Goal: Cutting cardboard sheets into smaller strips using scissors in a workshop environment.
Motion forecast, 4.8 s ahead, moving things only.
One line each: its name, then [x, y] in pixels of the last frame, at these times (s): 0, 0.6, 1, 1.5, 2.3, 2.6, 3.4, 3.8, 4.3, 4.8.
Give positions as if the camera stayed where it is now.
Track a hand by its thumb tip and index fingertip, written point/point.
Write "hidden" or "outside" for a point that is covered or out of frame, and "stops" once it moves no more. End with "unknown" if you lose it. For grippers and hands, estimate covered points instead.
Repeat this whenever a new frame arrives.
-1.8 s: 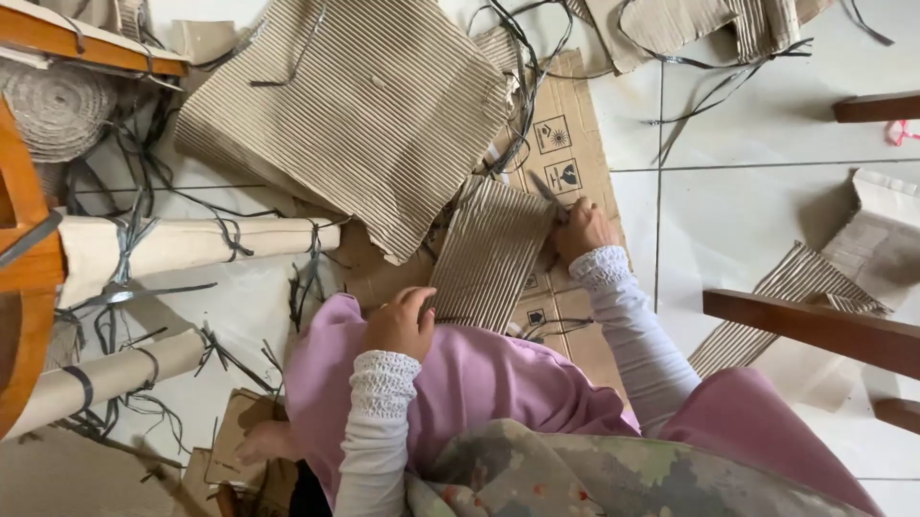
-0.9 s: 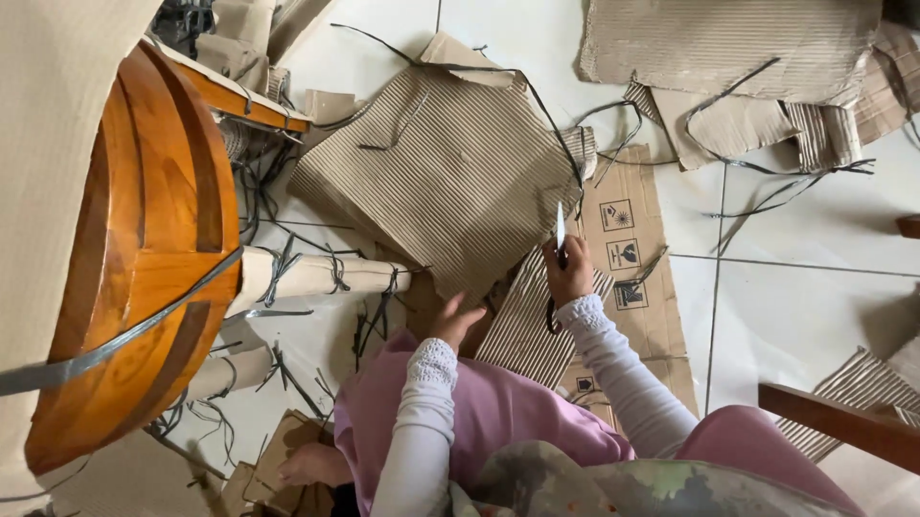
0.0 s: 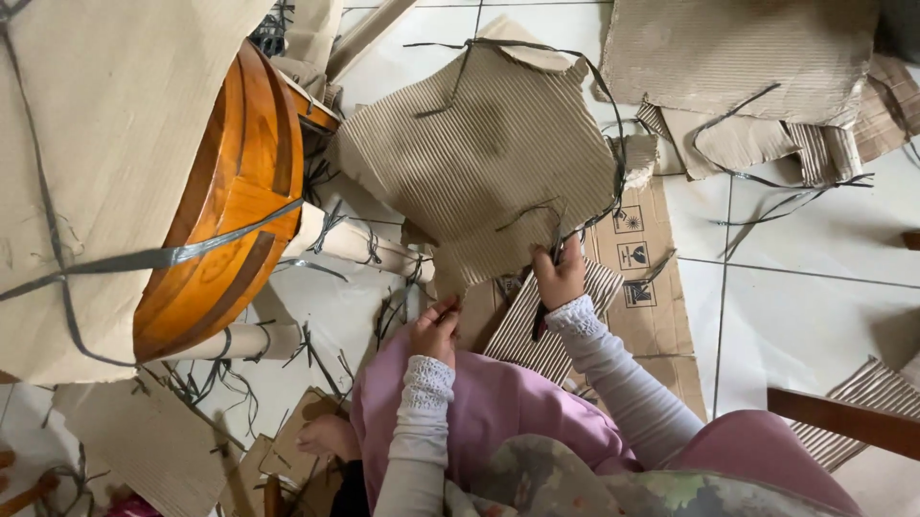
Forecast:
black-handled scissors: [551, 276] [572, 270] [579, 267] [579, 270] [590, 300] [565, 303] [510, 257] [524, 262] [378, 226] [429, 241]
large corrugated cardboard sheet: [482, 158] [483, 177] [476, 183] [474, 184] [506, 214] [498, 218] [482, 197] [469, 197] stops
round wooden table wrapped in cardboard: [180, 215] [180, 215] [221, 245] [221, 255] [186, 253] [190, 259] [169, 293] [176, 300] [197, 311] [212, 300]
left hand: [459, 312]/[454, 297] [424, 273]/[376, 273] [417, 252]/[397, 250] [413, 251]/[393, 250] [404, 256]/[380, 248] [404, 260]/[381, 251] [400, 290]/[369, 286] [396, 293]/[373, 294] [409, 296]/[395, 305] [393, 290]/[372, 316]
right hand: [549, 249]/[564, 219] [568, 250]/[572, 245] [562, 259]/[569, 255] [568, 258]/[572, 257] [578, 305]/[586, 306] [550, 314]/[568, 316] [517, 280]/[524, 249] [535, 286]/[544, 268] [381, 241]/[385, 229] [418, 257]/[440, 251]

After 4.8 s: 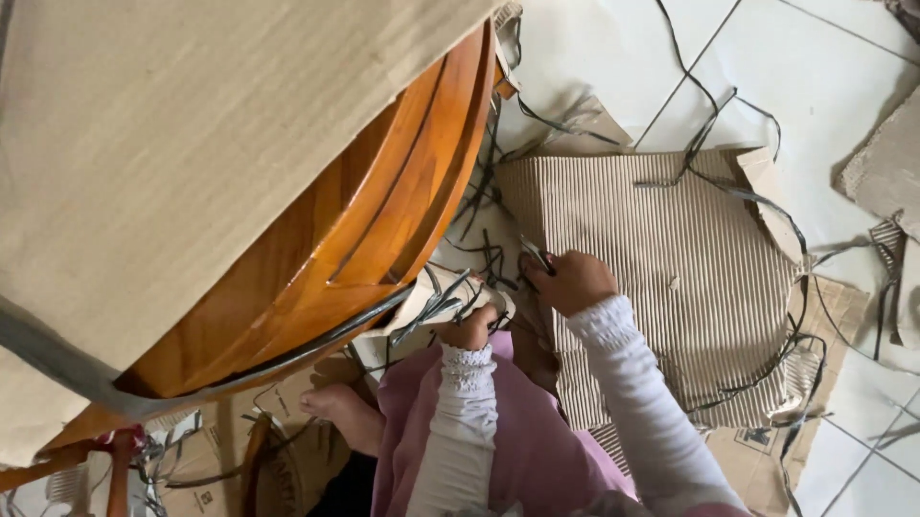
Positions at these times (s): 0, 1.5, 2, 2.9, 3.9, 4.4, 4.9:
black-handled scissors: [539, 258] [675, 320] [675, 320] [675, 320] [675, 320] [645, 371] [597, 391]
large corrugated cardboard sheet: [661, 280] [661, 280] [661, 280] [661, 280] [695, 368] [658, 397] [644, 430]
round wooden table wrapped in cardboard: [273, 223] [255, 207] [277, 207] [261, 178] stops
bunch of black plastic strings: [492, 261] [503, 252] [647, 326] [714, 207] [722, 325] [666, 379] [612, 384]
left hand: [472, 292]/[435, 308] [493, 298]/[464, 302] [501, 305]/[475, 301] [548, 372]/[482, 334] [623, 406]/[580, 389] [612, 453]/[576, 420] [633, 515]/[616, 478]
right hand: [528, 282]/[551, 282] [509, 256]/[511, 257] [666, 311]/[662, 319] [685, 203]/[732, 206] [714, 313]/[715, 309] [623, 390]/[650, 397] [595, 389]/[591, 379]

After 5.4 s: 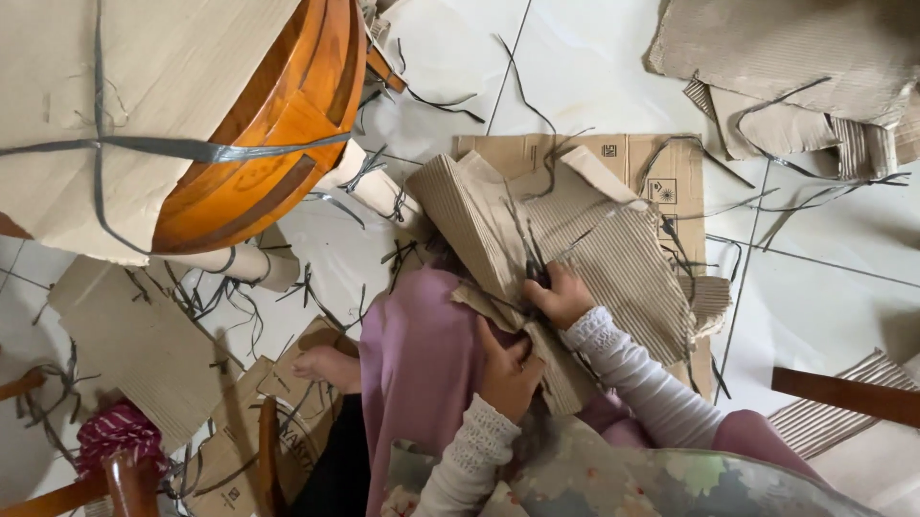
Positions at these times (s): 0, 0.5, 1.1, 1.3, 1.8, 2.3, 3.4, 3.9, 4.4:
black-handled scissors: [536, 270] [555, 264] [555, 264] [555, 264] [555, 264] [555, 264] [462, 332] [291, 514] [278, 429]
large corrugated cardboard sheet: [561, 266] [555, 262] [553, 249] [550, 252] [542, 247] [551, 242] [436, 326] outside [176, 461]
bunch of black plastic strings: [536, 256] [577, 194] [565, 234] [593, 224] [542, 180] [581, 243] [452, 303] [227, 484] [227, 403]
left hand: [540, 355]/[481, 315] [499, 299]/[461, 260] [518, 281]/[459, 236] [517, 282]/[462, 237] [513, 285]/[464, 241] [515, 284]/[460, 239] [423, 423]/[373, 402] outside outside
right hand: [519, 285]/[545, 284] [563, 203]/[580, 219] [558, 248]/[572, 256] [589, 235]/[599, 241] [521, 193]/[551, 201] [563, 264]/[580, 267] [455, 336]/[484, 349] [256, 494]/[284, 487] [251, 419]/[286, 420]

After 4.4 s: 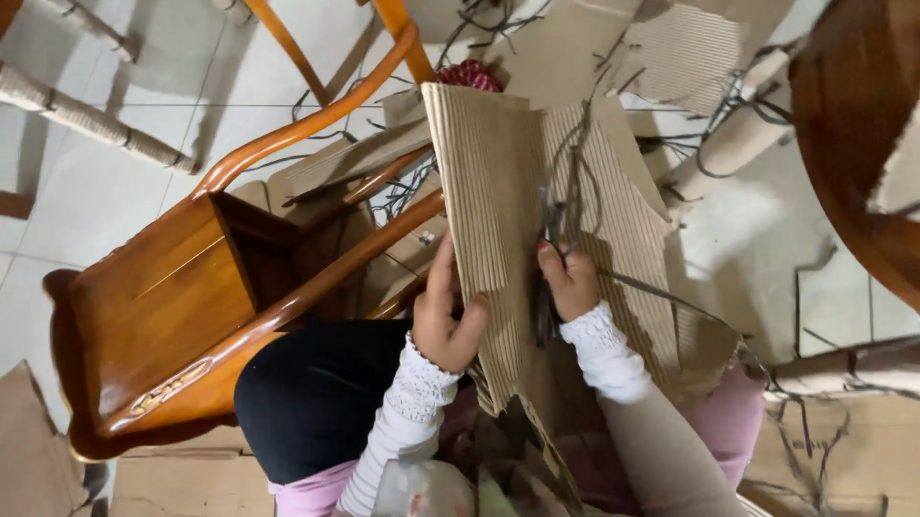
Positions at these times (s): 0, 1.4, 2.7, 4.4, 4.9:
black-handled scissors: [545, 280] [518, 295] [532, 322] stops
large corrugated cardboard sheet: [546, 237] [275, 360] [403, 257] [339, 284] [363, 254]
bunch of black plastic strings: [561, 223] [487, 329] [449, 366] stops
left hand: [480, 291]/[450, 230] [283, 434]/[258, 419] [314, 384]/[305, 377] [361, 366]/[288, 370] [353, 360]/[379, 339]
right hand: [547, 248]/[546, 277] [516, 269]/[532, 280] [488, 237]/[533, 211] [562, 218]/[565, 195] [526, 347]/[539, 312]

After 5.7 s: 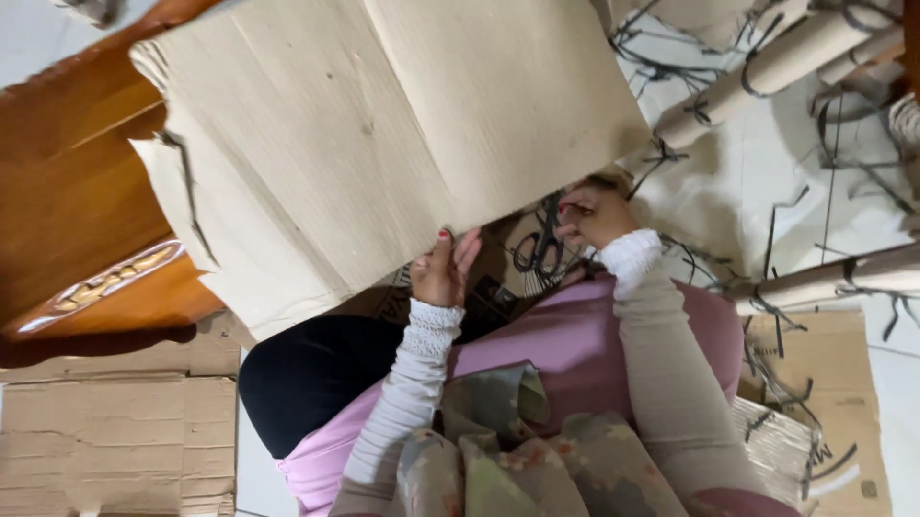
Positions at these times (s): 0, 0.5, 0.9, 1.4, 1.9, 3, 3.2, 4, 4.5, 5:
black-handled scissors: [543, 237] [536, 238] [553, 256] [553, 285] [528, 315] [553, 290] [535, 294] [509, 301] [512, 296] [518, 281]
large corrugated cardboard sheet: [395, 129] [399, 131] [405, 137] [406, 127] [401, 121] [382, 135] [382, 129] [386, 136] [390, 134] [393, 151]
left hand: [445, 236]/[456, 241] [442, 235]/[454, 243] [442, 237]/[453, 248] [440, 235]/[437, 253] [434, 237]/[434, 233] [370, 273]/[342, 258] [385, 261]/[366, 243] [469, 247]/[453, 234] [470, 258]/[456, 246] [484, 254]/[461, 236]
right hand: [561, 211]/[560, 206] [524, 245]/[542, 244] [567, 276]/[584, 272] [564, 342]/[580, 302] [534, 356]/[527, 347] [548, 302]/[545, 317] [533, 324]/[533, 323] [512, 338]/[498, 348] [507, 313]/[503, 345] [506, 297]/[503, 327]

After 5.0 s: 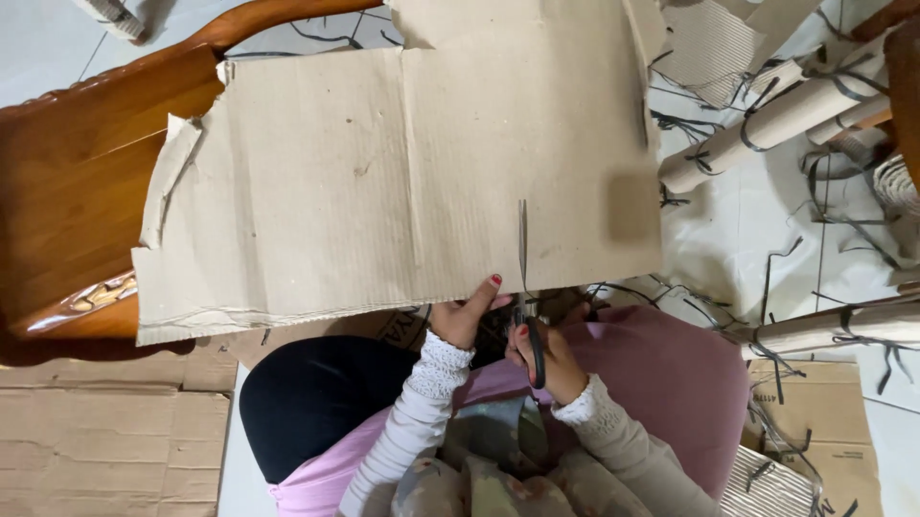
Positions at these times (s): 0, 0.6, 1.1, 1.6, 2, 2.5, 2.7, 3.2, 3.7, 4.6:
black-handled scissors: [528, 304] [520, 312] [526, 303] [530, 291] [527, 265] [535, 239] [533, 248] [538, 235] [551, 222] [593, 209]
large corrugated cardboard sheet: [417, 172] [418, 173] [420, 181] [415, 177] [419, 176] [418, 184] [417, 186] [424, 195] [423, 202] [425, 209]
left hand: [497, 276]/[474, 257] [486, 266]/[458, 255] [503, 282]/[471, 265] [500, 284]/[469, 263] [508, 286]/[478, 264] [517, 293]/[486, 270] [509, 307]/[487, 274] [513, 322]/[492, 287] [516, 335]/[496, 301] [527, 363]/[515, 328]
right hand: [516, 320]/[511, 349] [505, 323]/[514, 357] [517, 316]/[515, 352] [540, 296]/[523, 341] [518, 284]/[522, 319] [534, 251]/[541, 304] [523, 260]/[542, 312] [528, 246]/[547, 289] [538, 228]/[556, 280] [581, 217]/[580, 257]

